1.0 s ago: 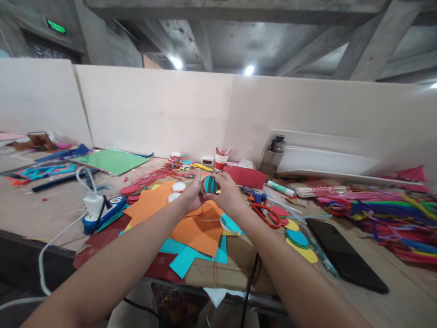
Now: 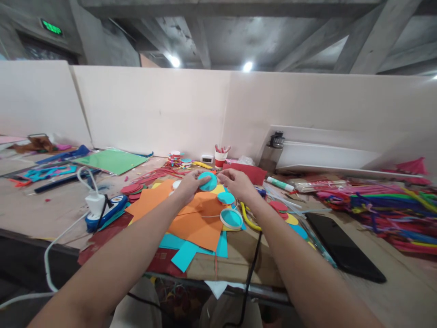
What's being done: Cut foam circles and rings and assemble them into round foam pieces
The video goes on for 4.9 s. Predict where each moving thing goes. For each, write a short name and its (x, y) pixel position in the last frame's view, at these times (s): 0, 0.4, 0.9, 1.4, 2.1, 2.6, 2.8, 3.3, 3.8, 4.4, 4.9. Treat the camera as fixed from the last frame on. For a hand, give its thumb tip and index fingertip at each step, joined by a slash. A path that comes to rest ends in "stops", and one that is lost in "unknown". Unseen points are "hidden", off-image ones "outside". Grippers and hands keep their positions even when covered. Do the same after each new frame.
white ring with teal foam insert: (208, 181) (206, 202) stops
layered teal foam disc: (227, 198) (224, 197) (232, 181) (226, 180) (219, 179) (218, 180) (220, 182) (204, 174) (206, 178) (217, 186) (217, 181)
white ring with teal foam base: (231, 219) (231, 219) (232, 218) (216, 181) (218, 180) (219, 179) (220, 180) (203, 175) (206, 179) (216, 188) (211, 183)
left hand: (213, 178)/(210, 175) (211, 197)/(207, 193) (230, 229)/(230, 211) (226, 193)/(218, 177) (220, 180)/(222, 172) (220, 180)/(219, 176) (220, 179)/(220, 177) (203, 170)/(204, 170) (208, 175)/(206, 173) (218, 180)/(216, 178) (209, 169)/(221, 179)
right hand: (218, 177)/(218, 179) (222, 201)/(223, 194) (236, 176)/(234, 180) (223, 186)/(226, 170) (223, 184)/(225, 169) (225, 181)/(224, 183) (225, 180)/(223, 182) (232, 212)/(229, 215) (210, 257)/(200, 260) (212, 196)/(217, 173) (213, 187)/(216, 172)

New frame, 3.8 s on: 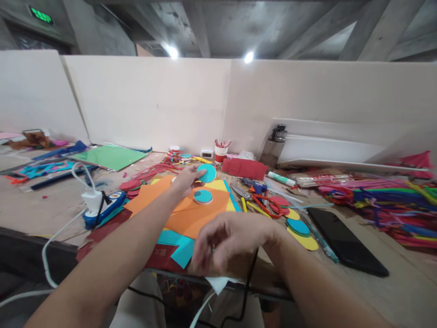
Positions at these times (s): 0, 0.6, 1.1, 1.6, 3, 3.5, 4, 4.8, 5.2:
layered teal foam disc: (206, 173) (217, 181) (218, 176) (226, 183) (222, 202) stops
white ring with teal foam base: (206, 174) (216, 183) (212, 179) (201, 172) (189, 163) (183, 159) (189, 163) (204, 166) (204, 167)
large scissors with yellow and red handles: (246, 202) (246, 202) (246, 202) hidden (233, 172) (229, 188) stops
left hand: (207, 170)/(206, 168) (218, 175)/(216, 173) (209, 164)/(221, 174) (194, 157)/(209, 168) (178, 152)/(195, 156) (170, 147)/(189, 149) (184, 154)/(193, 150) (200, 159)/(208, 154) (201, 160)/(211, 157)
right hand: (210, 256)/(200, 257) (212, 191)/(217, 167) (214, 182)/(216, 167) (224, 177)/(221, 178) (229, 184)/(226, 169) (219, 193)/(217, 188) (221, 193)/(218, 198) (218, 196)/(224, 204) (219, 196)/(224, 204)

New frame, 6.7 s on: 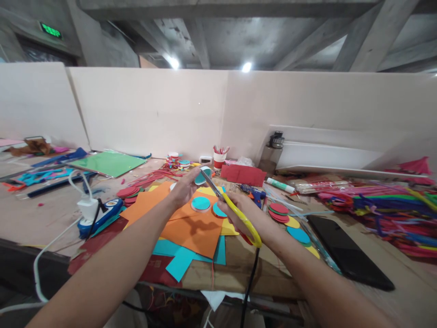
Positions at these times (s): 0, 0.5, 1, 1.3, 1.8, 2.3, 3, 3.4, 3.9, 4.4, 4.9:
large scissors with yellow and red handles: (225, 199) (227, 195) (228, 195) (228, 195) (228, 196) (228, 195) (233, 189) stops
left hand: (201, 168)/(210, 163) (198, 167)/(208, 162) (199, 168)/(209, 162) (200, 168)/(210, 161) (200, 168)/(210, 163) (196, 164)/(204, 169) (204, 172)/(203, 172) (204, 172)/(203, 173) (207, 176)/(205, 175) (205, 175)/(205, 175) (203, 173)/(204, 175)
right hand: (216, 205)/(222, 210) (220, 201)/(228, 211) (221, 198)/(229, 213) (221, 198)/(228, 213) (223, 197)/(225, 212) (220, 199)/(227, 213) (238, 195)/(232, 186) (237, 195)/(232, 186) (236, 197)/(231, 186) stops

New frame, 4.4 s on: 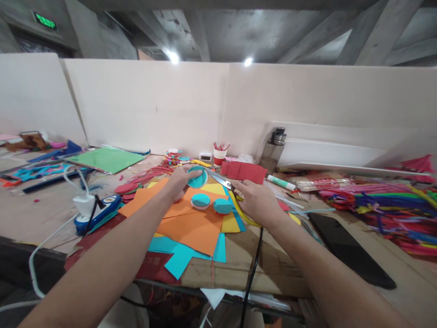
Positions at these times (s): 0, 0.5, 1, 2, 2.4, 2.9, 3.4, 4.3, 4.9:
large scissors with yellow and red handles: (232, 188) (233, 188) (233, 187) (231, 187) (231, 187) (231, 187) (232, 187) (232, 190) (244, 181)

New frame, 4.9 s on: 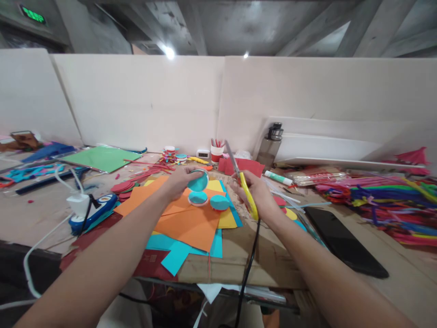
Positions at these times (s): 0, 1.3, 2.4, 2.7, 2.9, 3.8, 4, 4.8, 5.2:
white ring with teal foam base: (198, 180) (204, 179) (204, 169) (195, 166) (198, 167) (197, 168) (197, 168) (200, 173) (201, 176)
large scissors with yellow and red handles: (240, 177) (230, 183) (233, 181) (224, 192) (222, 194) stops
left hand: (206, 173)/(206, 175) (210, 170)/(210, 170) (202, 167)/(204, 164) (195, 163)/(197, 158) (196, 165)/(199, 160) (196, 168)/(201, 161) (196, 168)/(201, 161) (199, 172)/(203, 166) (201, 174)/(204, 171)
right hand: (232, 184)/(232, 178) (218, 197)/(218, 183) (223, 188)/(222, 179) (217, 197)/(221, 202) (217, 199)/(221, 206) (216, 200)/(220, 208) stops

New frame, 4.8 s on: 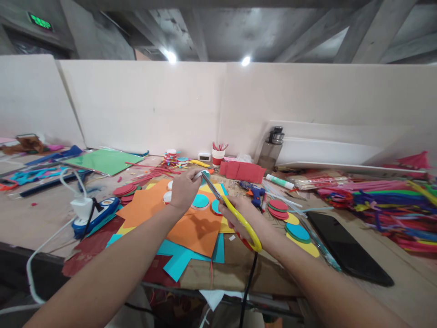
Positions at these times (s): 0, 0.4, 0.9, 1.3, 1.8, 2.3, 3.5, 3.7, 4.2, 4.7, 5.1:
white ring with teal foam base: (202, 177) (203, 180) (204, 184) (204, 182) (203, 183) (202, 183) (200, 184) (200, 185) (199, 184) (199, 184) (210, 196)
large scissors with yellow and red handles: (223, 201) (224, 202) (237, 193) (237, 190) (237, 189) (237, 189) (236, 188) (237, 189) (236, 189) (238, 188) (248, 180)
left hand: (201, 176)/(205, 170) (203, 178)/(206, 175) (206, 177)/(204, 176) (209, 174)/(208, 175) (210, 176)/(208, 175) (209, 176)/(207, 177) (208, 176)/(208, 178) (208, 176)/(207, 178) (208, 177)/(206, 179) (207, 177)/(205, 178) (220, 188)/(219, 190)
right hand: (218, 207)/(224, 215) (217, 208)/(221, 213) (231, 197)/(231, 201) (243, 194)/(235, 185) (245, 194)/(238, 186) (244, 193)/(236, 186) (243, 192)/(238, 186) (243, 192)/(237, 186) (243, 194)/(235, 186) (244, 193)/(236, 186) (234, 190)/(237, 178)

